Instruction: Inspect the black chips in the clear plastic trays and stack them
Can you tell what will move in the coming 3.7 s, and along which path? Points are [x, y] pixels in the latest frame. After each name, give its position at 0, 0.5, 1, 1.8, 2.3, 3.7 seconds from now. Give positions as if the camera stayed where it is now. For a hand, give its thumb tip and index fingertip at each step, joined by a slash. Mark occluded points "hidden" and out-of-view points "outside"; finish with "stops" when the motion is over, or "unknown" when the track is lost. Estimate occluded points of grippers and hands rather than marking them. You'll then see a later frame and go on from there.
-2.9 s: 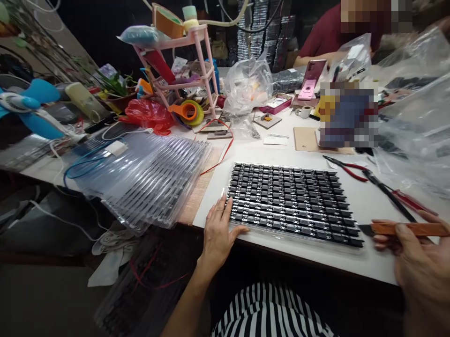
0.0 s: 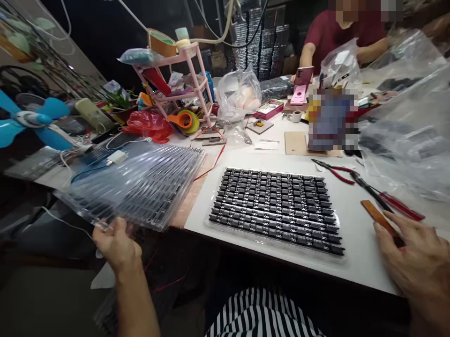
orange utility knife: [380, 221] [373, 218] [366, 214] [366, 214] hidden hidden
empty clear plastic tray: [137, 185] [252, 174] [275, 209] [276, 219] [247, 208] hidden
clear tray of black chips: [151, 190] [151, 190] [151, 190] [151, 190] [154, 193] [289, 230]
left hand: [126, 213]/[116, 214] [170, 204]/[172, 192] [214, 200]/[216, 191] [163, 218]/[168, 205] [124, 223]/[124, 217] [218, 210]/[222, 195]
right hand: [382, 225]/[375, 205] [360, 210]/[354, 189] [344, 216]/[347, 207] [277, 196]/[273, 200] [189, 161]/[190, 154] [357, 224]/[342, 203]

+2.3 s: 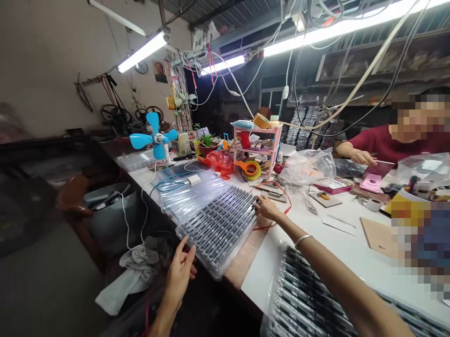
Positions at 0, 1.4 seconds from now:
clear tray of black chips: [219, 226] outside
left hand: [193, 246]/[186, 237] [299, 287]/[298, 265]
right hand: [253, 206]/[255, 200] outside

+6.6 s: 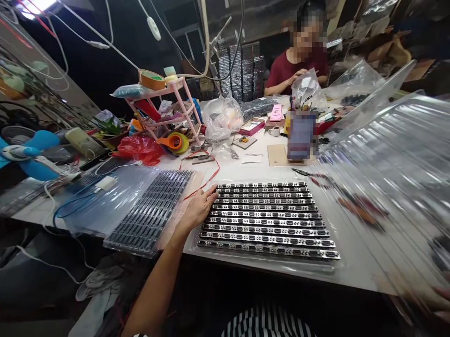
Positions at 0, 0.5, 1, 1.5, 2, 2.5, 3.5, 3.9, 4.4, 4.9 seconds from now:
empty clear plastic tray: hidden hidden [319, 162] [323, 155] [314, 170] [296, 189] [260, 226] [268, 247] [269, 250] [268, 222]
clear tray of black chips: [266, 219] [259, 220] [261, 215] [258, 211] [270, 221] [271, 224] [259, 230] [268, 251] [268, 256] [268, 227]
left hand: [214, 193]/[215, 186] [208, 199]/[205, 188] [202, 211]/[198, 194] [204, 206]/[203, 191] [202, 222]/[201, 208] [189, 222]/[197, 213] [202, 226]/[207, 209] [198, 260]/[203, 238] [190, 245]/[194, 229] [210, 193]/[208, 208]

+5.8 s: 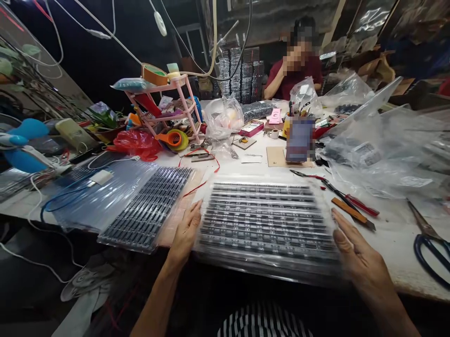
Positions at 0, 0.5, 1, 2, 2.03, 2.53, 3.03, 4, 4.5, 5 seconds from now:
orange utility knife: [352, 213] [352, 213] [352, 213] [352, 213] [352, 213] [352, 213] [352, 213] [352, 213] [352, 213] [335, 204]
empty clear plastic tray: [266, 223] [119, 207] [131, 216] [137, 211] stops
clear tray of black chips: [266, 229] [265, 220] [264, 222] [260, 223] [262, 222] [264, 223] [257, 221] [269, 223] [270, 222] [266, 221]
black tweezers: [341, 196] [341, 196] [341, 196] hidden hidden hidden [332, 185] hidden hidden [335, 189]
left hand: [200, 211]/[202, 200] [100, 245]/[86, 235] [142, 242]/[141, 229] unknown
right hand: [334, 234]/[330, 211] [346, 224]/[336, 212] [346, 227]/[333, 218] [309, 181]/[305, 177] [309, 181]/[305, 177] [307, 182]/[305, 180] [331, 180]/[326, 182] unknown

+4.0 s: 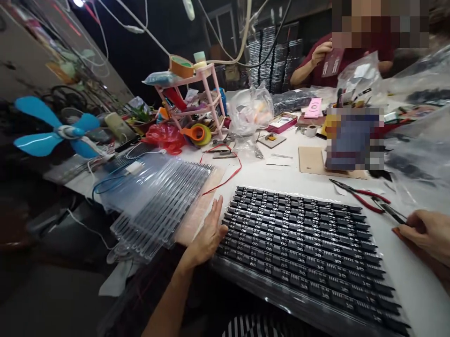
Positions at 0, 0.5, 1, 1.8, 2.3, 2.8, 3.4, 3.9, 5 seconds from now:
orange utility knife: outside outside [408, 245] [410, 253] [424, 217] [294, 163] [278, 168] [269, 172] [395, 184]
clear tray of black chips: [299, 248] [301, 247] [295, 243] [294, 239] [288, 225] [289, 228] [288, 221] stops
left hand: [227, 225]/[221, 197] [227, 230]/[222, 203] [225, 243]/[217, 209] [232, 261]/[218, 214] [234, 247]/[223, 205] [235, 211]/[227, 188] [285, 226]/[277, 199] [288, 227]/[276, 200] [251, 204]/[243, 182]

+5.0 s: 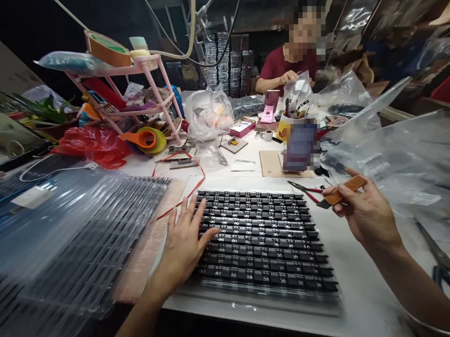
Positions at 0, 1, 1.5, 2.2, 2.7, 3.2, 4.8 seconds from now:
orange utility knife: [342, 192] [329, 210] [335, 206] [323, 179] [295, 189] [293, 191] hidden
left hand: [217, 226]/[206, 199] [230, 228]/[223, 198] [248, 248]/[245, 209] [315, 252]/[295, 216] [316, 252]/[296, 218] [314, 253]/[295, 217] [326, 265]/[313, 233]
right hand: [337, 183]/[345, 171] [330, 204]/[318, 191] [333, 199]/[324, 186] [318, 187]/[315, 155] [287, 189]/[286, 176] [285, 191]/[283, 178] unknown

